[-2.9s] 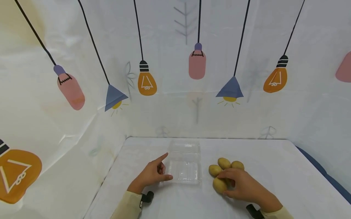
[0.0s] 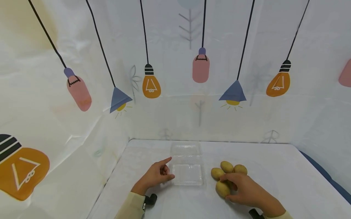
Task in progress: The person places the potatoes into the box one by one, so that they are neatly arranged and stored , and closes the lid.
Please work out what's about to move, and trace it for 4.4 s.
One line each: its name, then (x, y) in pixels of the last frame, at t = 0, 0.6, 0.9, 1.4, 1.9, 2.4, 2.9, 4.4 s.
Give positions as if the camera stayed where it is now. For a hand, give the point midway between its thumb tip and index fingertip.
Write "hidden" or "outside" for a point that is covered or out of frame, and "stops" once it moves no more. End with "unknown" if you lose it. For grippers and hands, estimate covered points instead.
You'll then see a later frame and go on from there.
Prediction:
yellow potato: (223, 189) (223, 189) (223, 190) (222, 189) (221, 182) (218, 173) (215, 168) (190, 163)
right hand: (225, 194) (222, 194) (222, 194) (222, 194) (221, 186) (218, 176) (215, 170) (189, 166)

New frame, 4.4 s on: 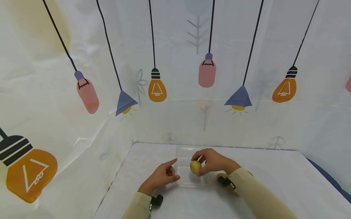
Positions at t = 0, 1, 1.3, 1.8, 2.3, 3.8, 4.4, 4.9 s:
yellow potato: (196, 167) (186, 173) (184, 175) stops
right hand: (195, 171) (186, 177) (185, 178) (184, 179) (185, 180) (186, 177) (195, 172) (210, 178)

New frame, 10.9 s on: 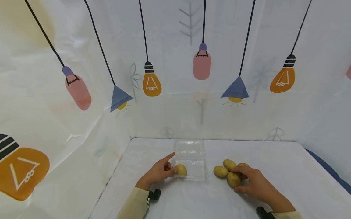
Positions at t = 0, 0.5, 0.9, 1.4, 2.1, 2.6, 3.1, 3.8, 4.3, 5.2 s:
yellow potato: (234, 179) (234, 180) (235, 181) (236, 182) (228, 175) (221, 171) (212, 166) (198, 162) (188, 159) (181, 160)
right hand: (235, 184) (235, 184) (235, 184) (237, 185) (229, 179) (222, 176) (213, 171) (198, 166) (189, 164) (181, 164)

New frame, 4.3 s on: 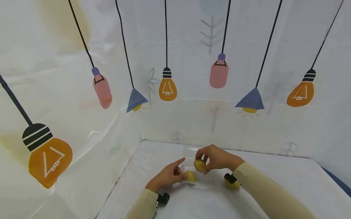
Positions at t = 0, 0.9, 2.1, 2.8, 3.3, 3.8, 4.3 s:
yellow potato: (200, 165) (192, 166) stops
right hand: (201, 170) (192, 169) (190, 170) (192, 171) (194, 171) (206, 168) (224, 175)

